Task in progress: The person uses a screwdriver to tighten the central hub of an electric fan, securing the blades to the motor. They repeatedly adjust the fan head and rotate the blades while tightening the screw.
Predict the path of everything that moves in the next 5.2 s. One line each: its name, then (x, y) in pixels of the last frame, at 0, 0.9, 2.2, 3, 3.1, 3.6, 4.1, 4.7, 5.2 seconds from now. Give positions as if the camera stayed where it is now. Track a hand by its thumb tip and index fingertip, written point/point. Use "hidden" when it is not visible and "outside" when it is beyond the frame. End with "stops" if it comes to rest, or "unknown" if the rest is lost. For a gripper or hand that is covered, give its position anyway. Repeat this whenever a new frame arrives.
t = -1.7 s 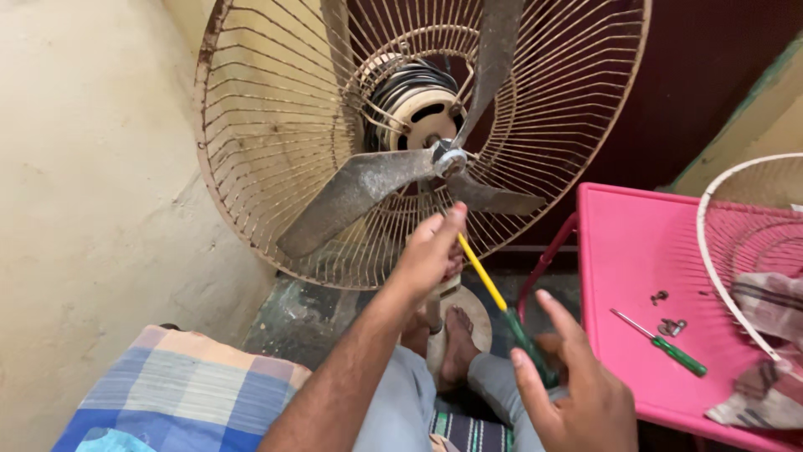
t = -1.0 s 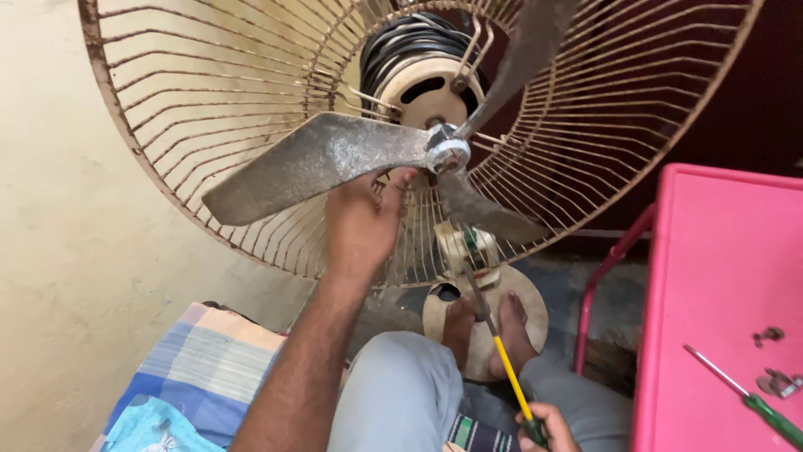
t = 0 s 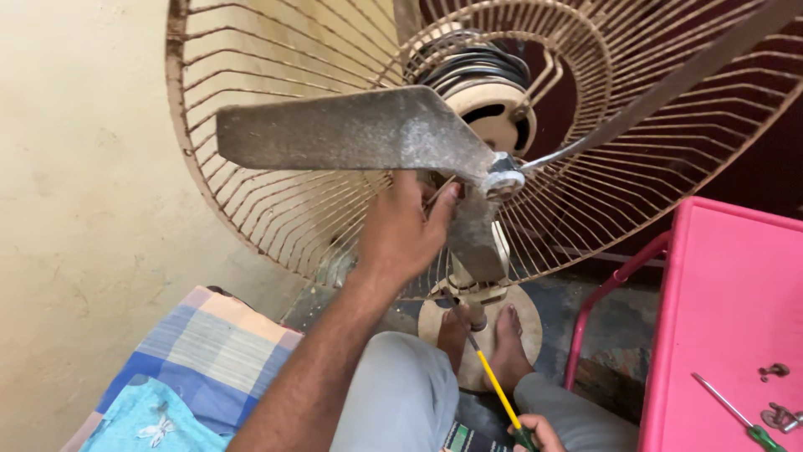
large screwdriver with yellow shaft and green handle: (497, 387) (500, 388) (535, 292) (532, 268) (531, 268) (539, 243) (558, 237) (502, 268) (496, 297)
pedestal fan with metal blades and wire guard: (497, 161) (493, 160) (506, 147) (499, 152) (498, 151) (498, 146) (494, 150) (490, 150) (499, 148)
left hand: (454, 192)/(425, 165) (439, 185)/(445, 170) (440, 191)/(454, 202) (438, 187)/(453, 201) (439, 186)/(452, 202) (439, 190)/(454, 202) (450, 191)/(447, 168) (450, 188)/(445, 186) (434, 178)/(450, 182)
right hand: (504, 434)/(506, 412) (519, 426)/(520, 407) (544, 344)/(547, 316) (543, 311)/(549, 287) (542, 310)/(548, 285) (551, 271)/(557, 253) (573, 253)/(573, 252) (509, 304)/(503, 294) (499, 340)/(486, 331)

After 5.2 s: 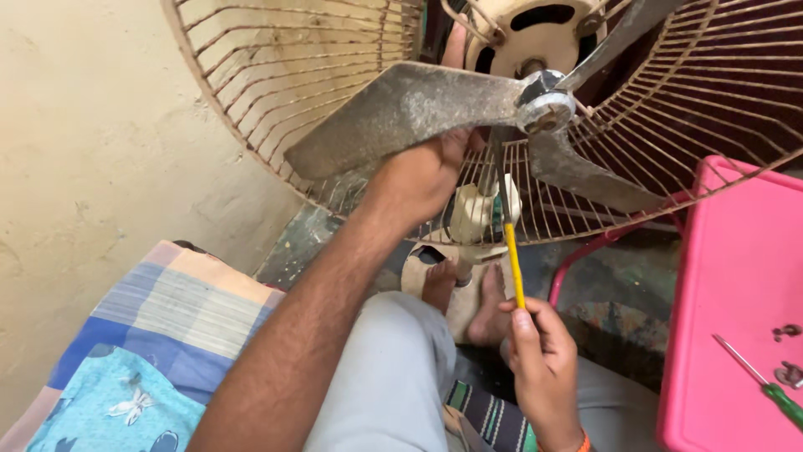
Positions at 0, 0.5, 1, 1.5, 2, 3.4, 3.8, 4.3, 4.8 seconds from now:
large screwdriver with yellow shaft and green handle: (516, 266) (538, 257) (543, 264) (548, 266) (618, 252) (548, 274) (536, 309) (517, 315) (542, 311)
pedestal fan with metal blades and wire guard: (540, 90) (552, 83) (558, 81) (554, 79) (565, 72) (554, 83) (546, 86) (542, 88) (532, 84)
left hand: (461, 124)/(474, 133) (466, 114)/(462, 36) (475, 112)/(463, 26) (474, 112)/(461, 29) (482, 109)/(484, 80) (495, 139)/(475, 78) (516, 162)/(506, 135) (486, 171)/(487, 142) (501, 163)/(527, 190)
right hand: (520, 313)/(504, 303) (546, 317)/(535, 284) (552, 324)/(538, 292) (562, 328)/(544, 298) (639, 341)/(662, 288) (595, 442)/(567, 400) (516, 412)/(544, 370) (505, 412)/(525, 402) (531, 409)/(568, 399)

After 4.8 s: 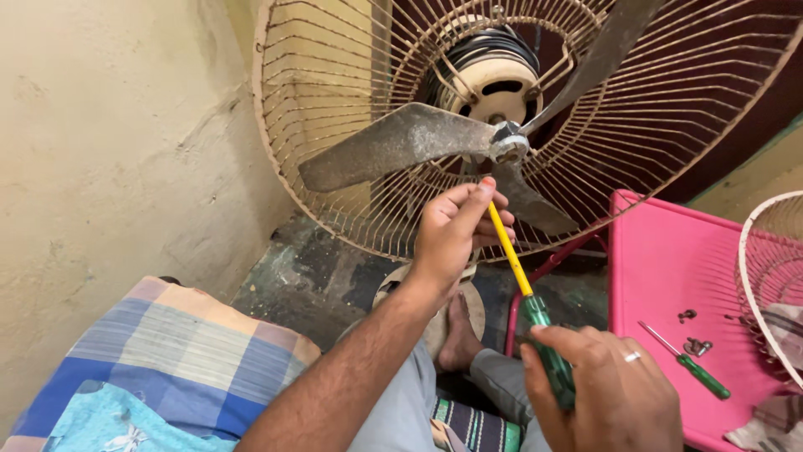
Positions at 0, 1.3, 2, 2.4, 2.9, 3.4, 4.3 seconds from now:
left hand: (483, 184)/(500, 204) (478, 179)/(489, 199) (479, 182)/(497, 198) (479, 180)/(497, 199) (478, 178)/(500, 194) (471, 174)/(499, 187) (469, 170)/(498, 184)
right hand: (525, 349)/(550, 330) (519, 355)/(546, 326) (542, 340)/(571, 334) (514, 360)/(559, 344) (524, 369)/(548, 339) (544, 361)/(565, 333) (539, 355)/(560, 334)

